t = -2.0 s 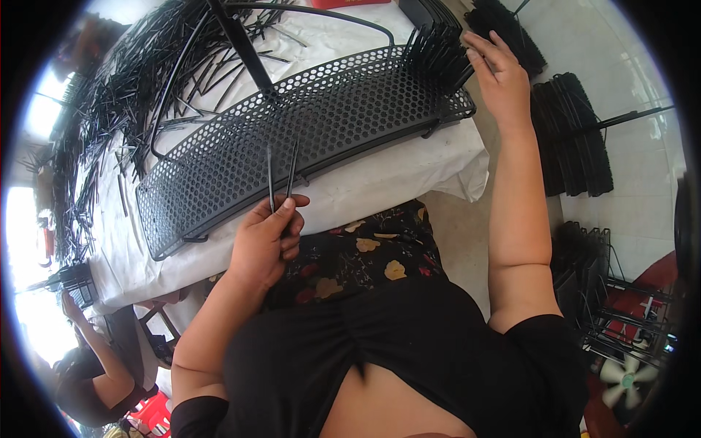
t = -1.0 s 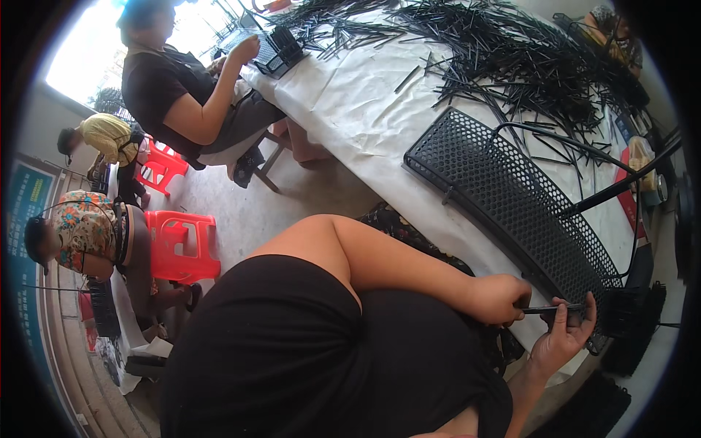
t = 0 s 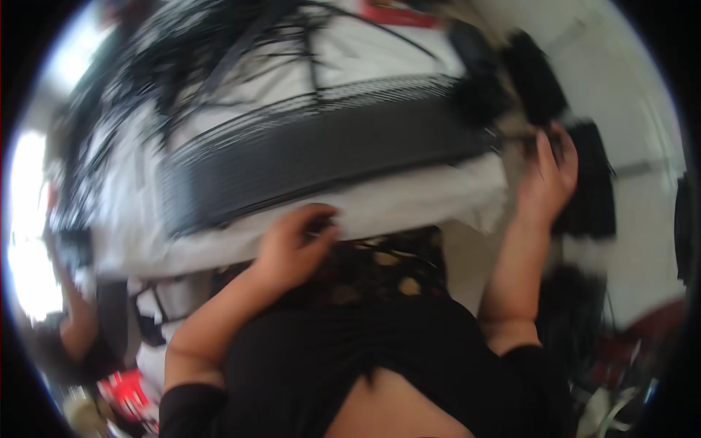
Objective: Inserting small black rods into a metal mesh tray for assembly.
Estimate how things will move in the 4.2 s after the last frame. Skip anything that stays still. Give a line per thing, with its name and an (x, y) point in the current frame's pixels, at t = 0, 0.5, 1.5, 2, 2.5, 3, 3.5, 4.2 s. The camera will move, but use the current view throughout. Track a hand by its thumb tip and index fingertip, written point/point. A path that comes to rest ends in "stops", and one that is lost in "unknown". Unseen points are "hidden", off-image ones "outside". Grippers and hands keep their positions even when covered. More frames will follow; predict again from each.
black metal mesh tray with handle: (318, 148) (318, 148) (318, 148) (348, 146) (343, 155) stops
few thin black rods: (526, 138) (540, 148) (515, 133) hidden hidden hidden hidden hidden
left hand: (330, 231)/(332, 213) (304, 209)/(311, 161) (225, 177)/(217, 152) (179, 187)/(184, 194) (188, 178)/(178, 181) (274, 37)/(244, 7) (301, 27)/(291, 8) (214, 102)/(215, 77)
right hand: (543, 135)/(554, 124) (555, 149)/(569, 144) (535, 151)/(530, 151) (472, 142)/(456, 161) (468, 180)/(471, 177) (462, 196)/(472, 183) stops

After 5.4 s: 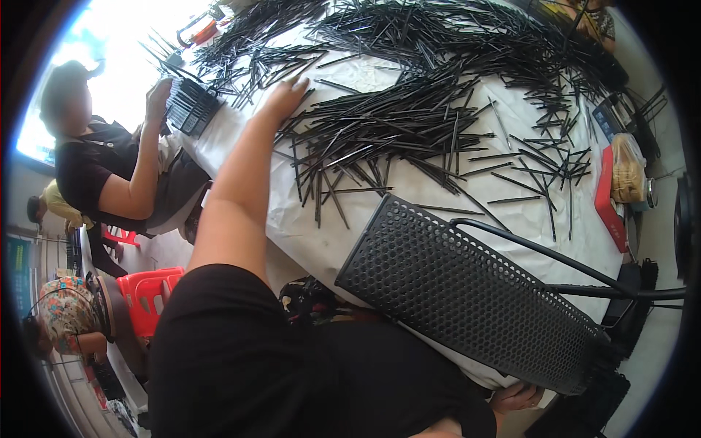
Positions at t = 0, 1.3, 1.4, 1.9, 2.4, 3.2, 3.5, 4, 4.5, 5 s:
bundle of black rods: hidden hidden hidden hidden hidden (296, 148) (283, 133) (283, 127) (297, 129) (307, 120)
left hand: (309, 80)/(298, 77) (359, 202)/(392, 188) (373, 193)/(400, 178) (371, 165)/(387, 152) (337, 179)/(338, 171) (317, 167)/(268, 122) (296, 155)/(272, 110) (318, 143)/(285, 132) (302, 144)/(284, 135) (298, 141)/(296, 133)
right hand: (522, 382)/(536, 378) (532, 379)/(545, 374) (531, 378)/(545, 373) (534, 376)/(548, 371) stops

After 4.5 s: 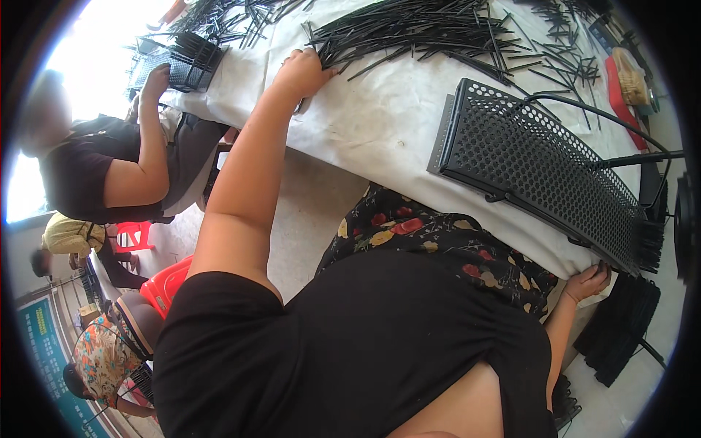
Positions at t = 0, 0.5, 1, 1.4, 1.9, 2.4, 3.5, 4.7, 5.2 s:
bundle of black rods: (322, 53) (328, 43) (304, 36) (243, 62) (386, 0) (386, 14) outside outside (277, 18)
left hand: (331, 65)/(307, 61) (324, 65)/(318, 60) (309, 52)/(302, 52) (247, 73)/(243, 73) (375, 11)/(373, 4) (401, 15)/(359, 7) outside outside (295, 17)/(274, 13)

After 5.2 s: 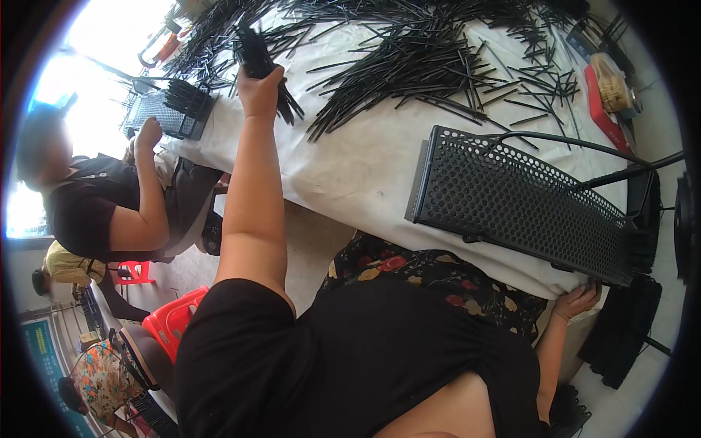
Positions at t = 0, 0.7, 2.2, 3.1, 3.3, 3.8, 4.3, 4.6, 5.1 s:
bundle of black rods: (263, 68) (235, 74) (233, 127) (325, 295) (309, 284) (356, 190) (359, 165) (361, 158) (347, 246)
left hand: (279, 67)/(260, 62) (246, 63)/(227, 60) (221, 111)/(224, 100) (353, 194)/(355, 179) (366, 135)/(341, 109) (412, 158)/(383, 112) (413, 159)/(388, 122) (409, 158)/(391, 135) (370, 215)/(387, 206)
right hand: (585, 285)/(594, 278) (584, 284)/(594, 277) (587, 281)/(596, 276) (396, 241)/(414, 216) (364, 172)/(394, 113) (352, 127)/(371, 102) (377, 100)/(360, 96) (357, 100)/(346, 87) (385, 155)/(373, 141)

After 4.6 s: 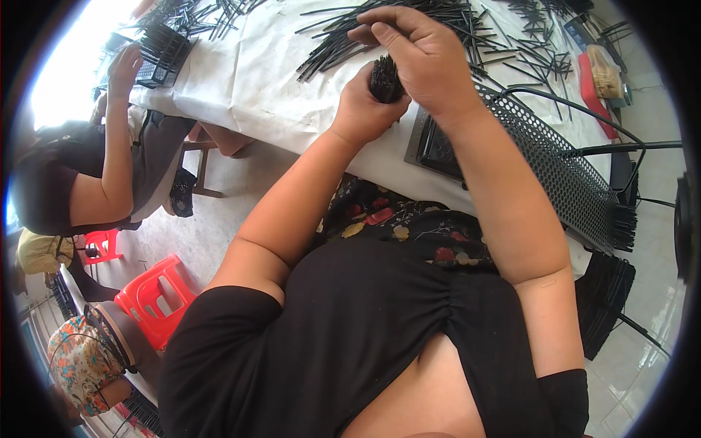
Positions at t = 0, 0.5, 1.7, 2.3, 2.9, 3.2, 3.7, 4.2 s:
bundle of black rods: (384, 80) (368, 173) (389, 98) (404, 94) (462, 83) stops
bundle of black rods: hidden hidden hidden (402, 19) (425, 11) (413, 11) (437, 7) (441, 14)
left hand: (410, 102)/(391, 78) (373, 153)/(388, 146) (366, 127)/(351, 95) (394, 91)/(344, 49) (465, 52)/outside (425, 28)/(390, 1) (431, 31)/(414, 4) (448, 44)/outside
right hand: (373, 30)/(362, 17) (409, 81)/(396, 67) (501, 129)/(536, 102) (575, 245)/(586, 242) (568, 244)/(580, 246) stops

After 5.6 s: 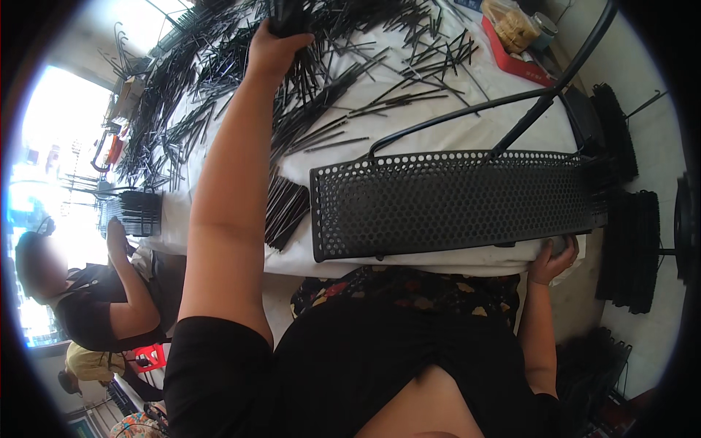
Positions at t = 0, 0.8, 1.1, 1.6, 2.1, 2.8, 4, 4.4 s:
bundle of black rods: (291, 33) (299, 21) (295, 65) (387, 241) (407, 313) (412, 291) (413, 291) (409, 287)
left hand: (311, 35)/(296, 21) (280, 49)/(281, 30) (291, 88)/(286, 77) (393, 237)/(418, 198) (408, 302)/(451, 304) (415, 288)/(434, 267) (419, 301)/(451, 272) (416, 286)/(439, 271)
right hand: (552, 239)/(568, 233) (551, 241)/(566, 233) (550, 237)/(565, 230) (513, 242)/(517, 193) (440, 214)/(388, 201) (402, 258)/(411, 223) (423, 137)/(434, 116) (406, 166)/(428, 148)

